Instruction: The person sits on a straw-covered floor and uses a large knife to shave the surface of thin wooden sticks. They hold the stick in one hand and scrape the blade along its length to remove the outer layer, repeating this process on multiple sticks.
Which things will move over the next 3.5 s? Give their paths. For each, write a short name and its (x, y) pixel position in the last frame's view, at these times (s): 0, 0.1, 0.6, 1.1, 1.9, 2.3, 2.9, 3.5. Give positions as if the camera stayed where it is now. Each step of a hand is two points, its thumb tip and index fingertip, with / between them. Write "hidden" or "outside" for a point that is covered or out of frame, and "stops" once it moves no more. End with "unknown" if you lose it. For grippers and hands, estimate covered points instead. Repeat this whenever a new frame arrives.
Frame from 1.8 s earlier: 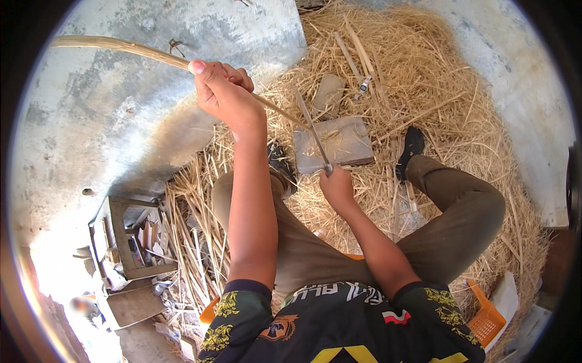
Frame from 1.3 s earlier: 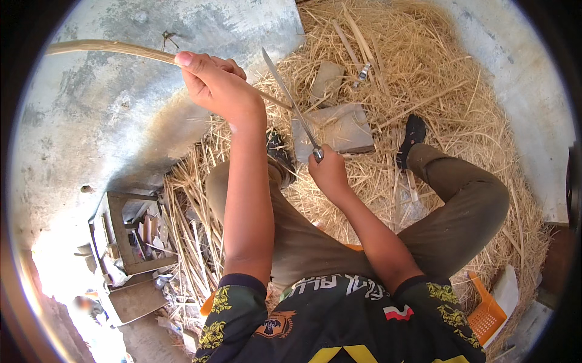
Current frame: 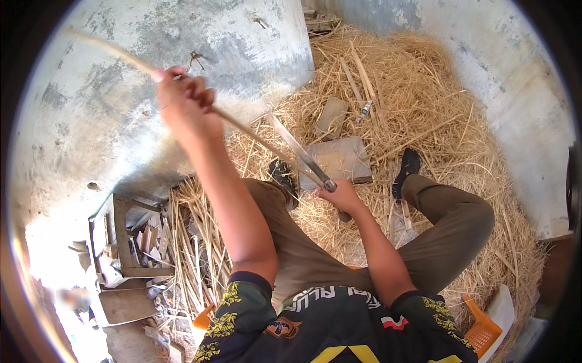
large knife with a curved wooden handle: (308, 161) (317, 172) (358, 156) (316, 164) (353, 176) (373, 180) (370, 188) (317, 192)
long thin wooden stick: (216, 111) (195, 136) (161, 152) (252, 81) (327, 105) (363, 143) (308, 285) (319, 233)
left hand: (157, 74)/(181, 77) (114, 103)/(135, 101) (67, 119)/(86, 110) outside (344, 277)/(370, 280) (347, 288)/(371, 294) outside (173, 353)/(191, 318)
right hand: (317, 193)/(325, 193) (324, 199)/(334, 202) (340, 176)/(349, 179) (327, 218)/(338, 222) (347, 225)/(350, 231) (362, 220)/(362, 232) (356, 233)/(363, 243) (310, 207)/(320, 208)

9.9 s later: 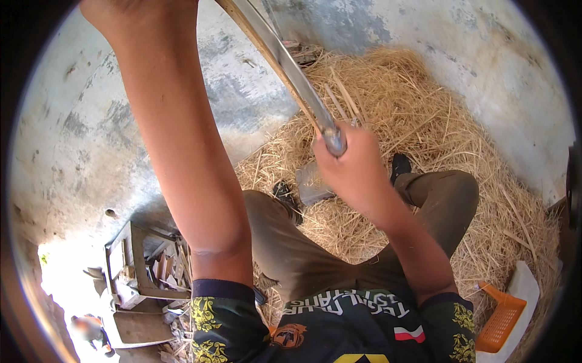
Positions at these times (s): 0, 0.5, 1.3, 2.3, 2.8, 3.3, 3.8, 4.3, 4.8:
large knife with a curved wooden handle: (296, 77) (302, 95) (323, 111) (333, 100) (332, 132) (338, 142) (353, 104) (345, 107) (350, 94)
long thin wooden stick: hidden (272, 66) (291, 79) (303, 73) (313, 69) (313, 69) (300, 75) (283, 78) (284, 75)
right hand: (328, 149)/(336, 158) (331, 154)/(338, 160) (345, 150)/(352, 156) (343, 150)/(347, 156) (342, 166)/(346, 173) (346, 167)/(351, 172) (347, 155)/(350, 161) (349, 153)/(354, 163) (356, 142)/(360, 150)

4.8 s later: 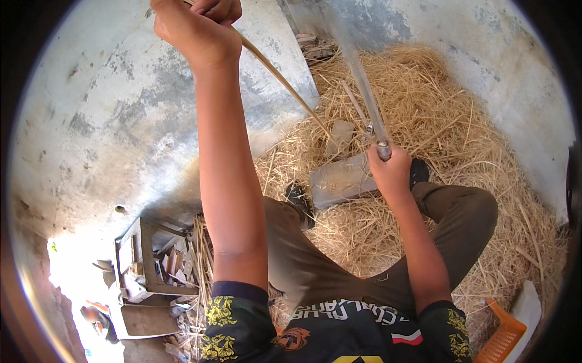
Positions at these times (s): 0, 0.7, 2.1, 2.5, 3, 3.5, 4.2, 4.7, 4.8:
large knife with a curved wooden handle: (366, 98) (350, 146) (331, 135) (270, 165) (344, 167) (375, 149) (437, 90) (432, 69) (432, 65)
long thin wooden stick: (286, 85) (305, 76) (272, 106) (292, 165) (275, 180) (287, 175) (358, 162) (401, 147) (415, 131)
left hand: outside/(191, 0) outside (44, 83)/(112, 73) (170, 247)/(208, 223) (158, 317)/(193, 298) (152, 337)/(181, 320) (198, 316)/(243, 284) (344, 228)/(354, 232) (353, 216)/(358, 231)
right hand: (372, 151)/(375, 161) (362, 176)/(368, 182) (344, 178)/(349, 185) (319, 197)/(328, 193) (341, 184)/(348, 182) (363, 171)/(369, 171) (395, 118)/(387, 126) (414, 103)/(418, 117) (419, 104)/(427, 122)

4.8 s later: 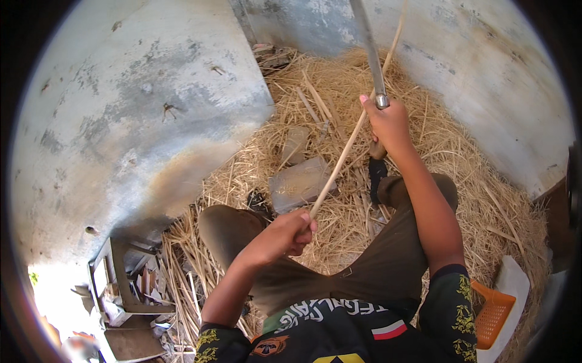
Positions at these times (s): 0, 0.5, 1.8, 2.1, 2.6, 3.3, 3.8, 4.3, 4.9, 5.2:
large knife with a curved wooden handle: (374, 64) (341, 102) (291, 175) (288, 182) (284, 172) (288, 174) (347, 107) (366, 78) (345, 116) (315, 138)
long thin wooden stick: (358, 127) (369, 124) (295, 114) (284, 124) (280, 116) (284, 120) (331, 133) (345, 118) (315, 171) (319, 153)
left hand: (306, 213)/(313, 227) (334, 189)/(335, 198) (313, 179)/(318, 188) (312, 184)/(315, 188) (309, 181)/(312, 180) (311, 188)/(313, 191) (331, 208)/(332, 221) (332, 202)/(337, 209) (287, 248)/(285, 226) (290, 212)/(286, 202)
right hand: (363, 101)/(372, 118) (367, 138)/(374, 140) (336, 169)/(339, 169) (333, 173)/(338, 173) (332, 175)/(335, 173) (339, 165)/(344, 162) (366, 133)/(374, 136) (355, 126)/(348, 128) (332, 144)/(341, 151) (330, 173)/(342, 182)

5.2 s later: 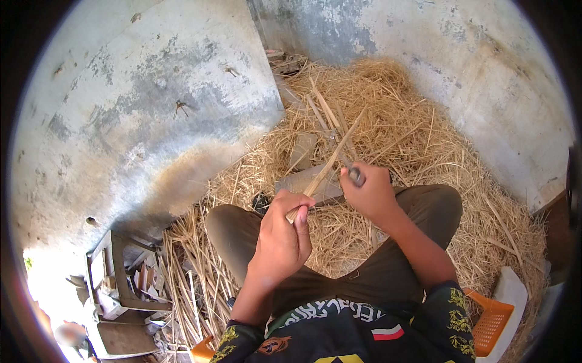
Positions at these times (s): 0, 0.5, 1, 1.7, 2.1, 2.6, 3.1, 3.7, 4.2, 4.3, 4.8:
large knife with a curved wooden handle: (327, 142) (311, 161) (304, 143) (129, 237) (244, 166) (218, 137) (224, 172) (175, 176) (168, 188) (162, 188) (264, 184)
long thin wooden stick: (335, 156) (350, 157) (346, 148) (242, 202) (269, 209) (225, 185) (223, 183) (219, 188) (223, 193) (221, 193) (231, 184)
left hand: (304, 212)/(301, 201) (329, 208)/(329, 202) (281, 236)/(316, 206) unknown
right hand: (340, 177)/(352, 186) (355, 195)/(364, 194) (339, 197)/(349, 199) (232, 262)/(246, 248) (272, 213)/(288, 222) (251, 217)/(265, 226) (250, 212)/(265, 219) (233, 218)/(245, 217) (226, 225)/(238, 223) (230, 220)/(241, 218) (280, 212)/(288, 213)

